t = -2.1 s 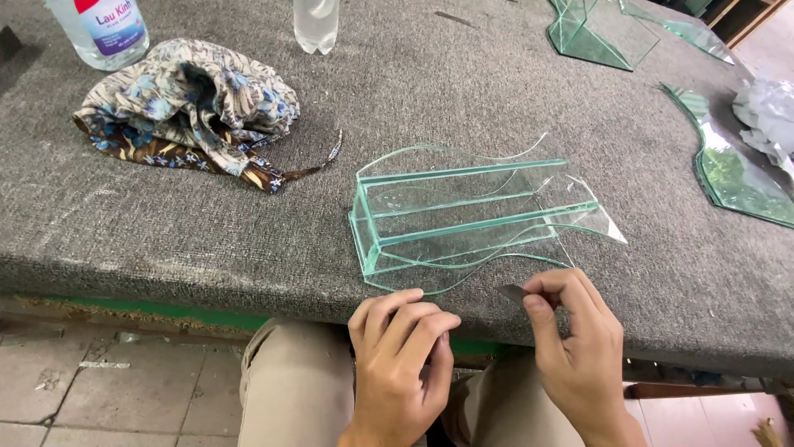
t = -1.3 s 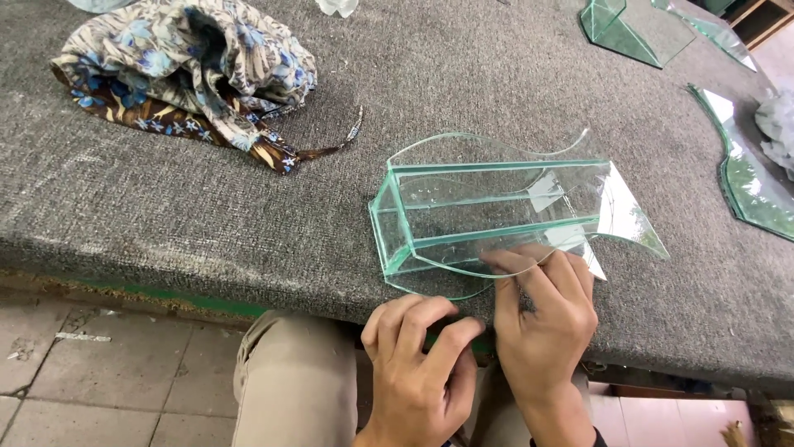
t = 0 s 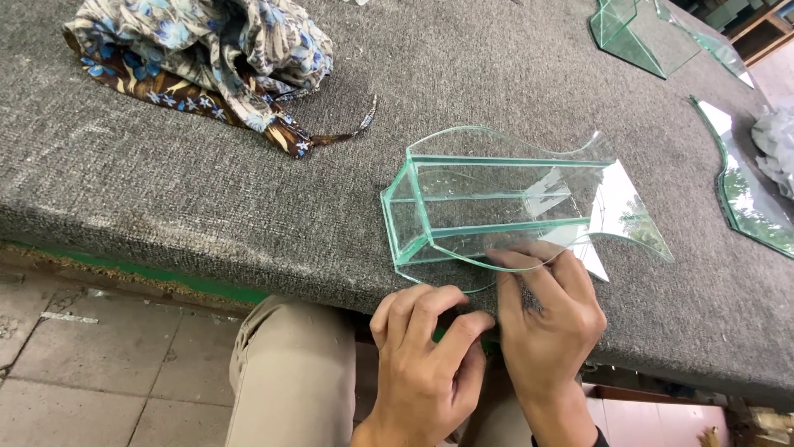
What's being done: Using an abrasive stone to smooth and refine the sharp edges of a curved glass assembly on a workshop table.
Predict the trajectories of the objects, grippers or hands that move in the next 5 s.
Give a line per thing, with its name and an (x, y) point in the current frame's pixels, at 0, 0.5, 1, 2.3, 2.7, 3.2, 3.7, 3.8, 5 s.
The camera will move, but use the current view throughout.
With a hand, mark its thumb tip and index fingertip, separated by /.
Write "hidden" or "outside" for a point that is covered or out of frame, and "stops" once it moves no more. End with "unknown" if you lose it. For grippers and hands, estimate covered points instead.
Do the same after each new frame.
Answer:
curved glass vase assembly: (511, 206) (511, 206) (511, 206) (526, 213) (539, 214) (543, 215) (552, 226) stops
thin dark metal blade: (484, 258) hidden hidden (616, 377) (615, 389) (585, 419) outside (554, 446) (527, 444)
left hand: (466, 334)/(485, 322) (466, 334)/(488, 322) (468, 334)/(489, 323) (526, 350)/(510, 294) (504, 337)/(476, 281) (501, 329)/(487, 276) (577, 397)/(585, 363) (576, 393)/(588, 365) (538, 379)/(555, 329)
right hand: (515, 263)/(493, 252) (503, 258)/(482, 253) (501, 262)/(479, 251) (635, 374)/(627, 375) (631, 390)/(624, 388) (588, 425)/(581, 417) (572, 445)/(559, 435) (571, 446)/(558, 437) (536, 441)/(525, 436)

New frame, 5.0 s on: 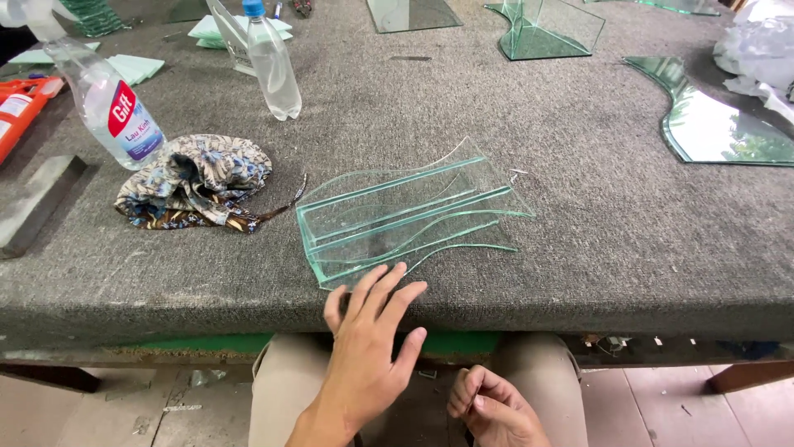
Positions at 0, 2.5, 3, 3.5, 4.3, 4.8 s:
curved glass vase assembly: (403, 221) (414, 217) (403, 220) (399, 231) (397, 237) (395, 230)
thin dark metal blade: (473, 402) (501, 403) hidden hidden (484, 408) (484, 412)
left hand: (419, 331)/(424, 290) (449, 288)/(443, 290) (416, 241)/(429, 203) (402, 268)/(393, 208) (431, 328)/(416, 308) (429, 318)/(407, 277)
right hand: (476, 397)/(475, 397) (504, 405)/(499, 401) unknown

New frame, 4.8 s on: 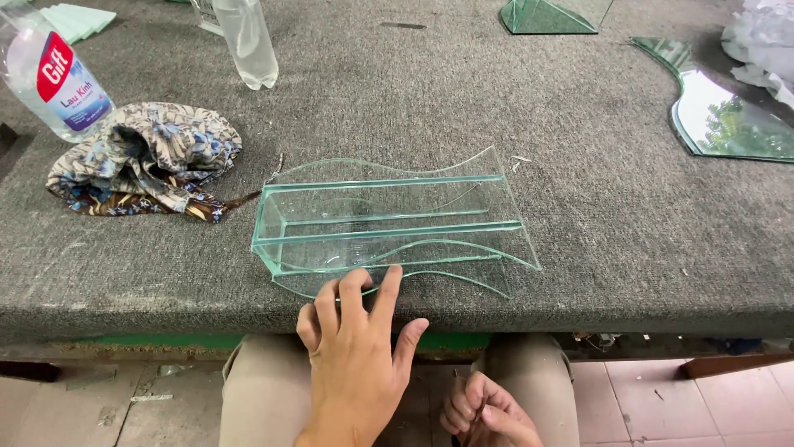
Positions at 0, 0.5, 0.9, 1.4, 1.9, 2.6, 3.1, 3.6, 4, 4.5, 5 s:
thin dark metal blade: (478, 420) hidden hidden hidden hidden (411, 263) (412, 261) (412, 260) (412, 260) (419, 257) (411, 256)
left hand: (422, 322)/(397, 274) (365, 322)/(365, 334) (351, 314)/(353, 308) (350, 283)/(355, 273) unknown
right hand: (482, 407)/(478, 409) (463, 343)/(455, 350) (418, 269)/(401, 266) unknown

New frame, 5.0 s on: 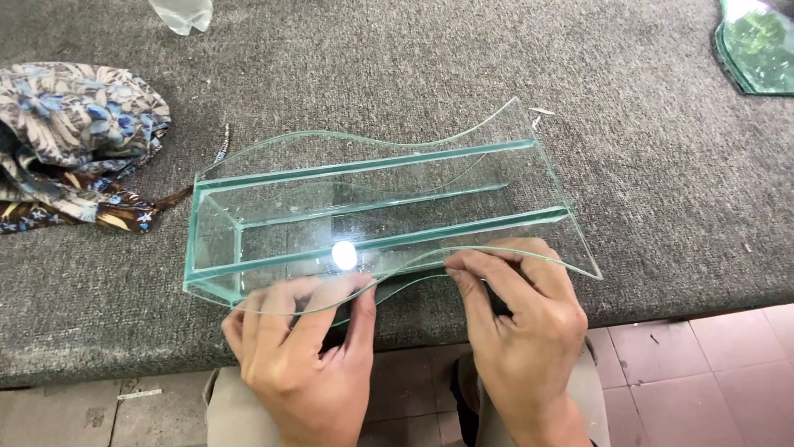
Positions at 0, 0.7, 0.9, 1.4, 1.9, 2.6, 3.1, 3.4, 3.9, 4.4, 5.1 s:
thin dark metal blade: (418, 273) (430, 274) (423, 275) (432, 273) (426, 277) (492, 271) (498, 293) (504, 294) (460, 282) (461, 318) (386, 324)
left hand: (369, 276)/(362, 276) (389, 283)/(381, 290) (381, 285)/(372, 292) (392, 284)/(386, 285) (386, 286)/(377, 288) (442, 281)/(437, 285) (402, 319)/(393, 302) (398, 316)/(393, 283) (398, 330)/(393, 294) (267, 353)/(226, 356) (239, 370)/(218, 344)
right hand: (457, 259)/(455, 256) (472, 268)/(466, 272) (465, 272)/(458, 272) (476, 267)/(469, 272) (467, 270)/(462, 274) (529, 262)/(532, 260) (532, 286)/(523, 284) (543, 284)/(533, 283) (497, 277)/(493, 281) (503, 310)/(490, 316) (424, 315)/(421, 323)

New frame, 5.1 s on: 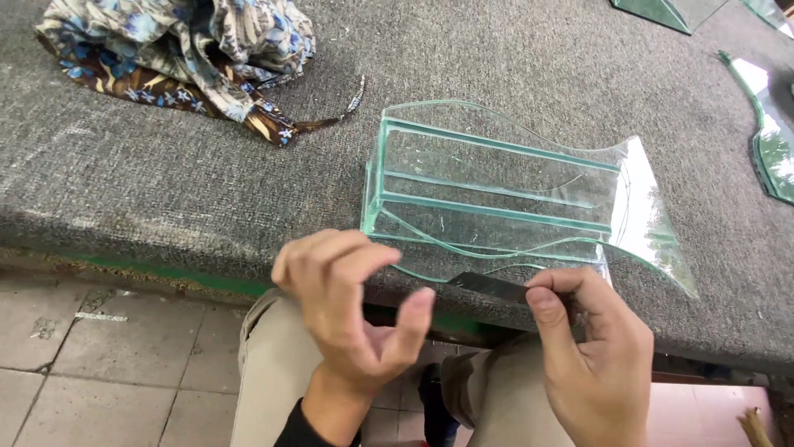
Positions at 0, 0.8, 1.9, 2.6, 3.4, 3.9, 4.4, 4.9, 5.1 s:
thin dark metal blade: (496, 289) (430, 244) (402, 251) (473, 256) (429, 257) (396, 251) (425, 251) (474, 254) (491, 255)
left hand: (419, 283)/(391, 258) (340, 272)/(340, 262) (335, 272)/(338, 271) (356, 268)/(363, 262) (362, 280)/(359, 281) (355, 284)/(354, 282) (357, 284)/(355, 283) (369, 282)/(376, 268) (376, 281)/(390, 262)
right hand: (542, 289)/(532, 296) (464, 248)/(458, 250) (453, 268)/(415, 256) (534, 272)/(493, 266) (470, 271)/(445, 262) (440, 260)/(407, 255) (467, 265)/(441, 259) (516, 268)/(490, 265) (539, 268)/(516, 264)

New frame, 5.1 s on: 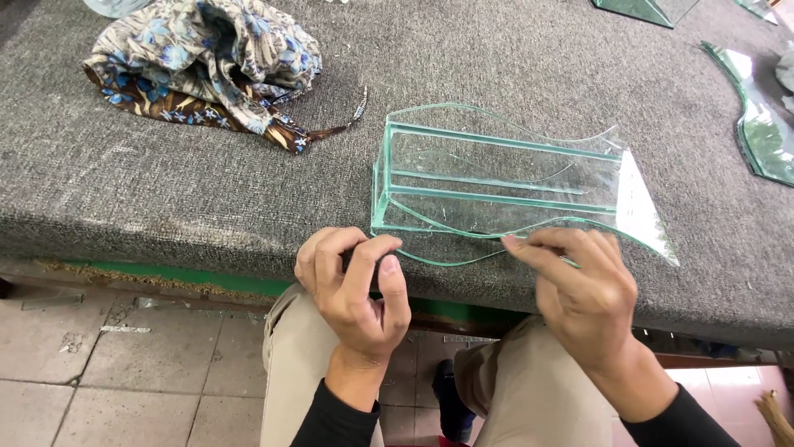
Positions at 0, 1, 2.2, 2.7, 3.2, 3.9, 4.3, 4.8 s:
thin dark metal blade: (486, 236) (454, 240) (441, 232) (434, 230) (425, 234) (447, 233) (437, 236) (449, 233)
left hand: (386, 260)/(397, 245) (415, 258)/(424, 243) (395, 258)/(421, 238) (389, 259)/(415, 250) (385, 259)/(407, 259) (381, 257)/(406, 244) (386, 258)/(408, 222) (388, 252)/(412, 229)
right hand: (530, 245)/(509, 242) (502, 244)/(477, 239) (491, 231)/(457, 233) (490, 232)/(452, 233) (476, 237)/(445, 233) (487, 237)/(467, 234) (489, 240)/(459, 239) (500, 239)/(470, 234)

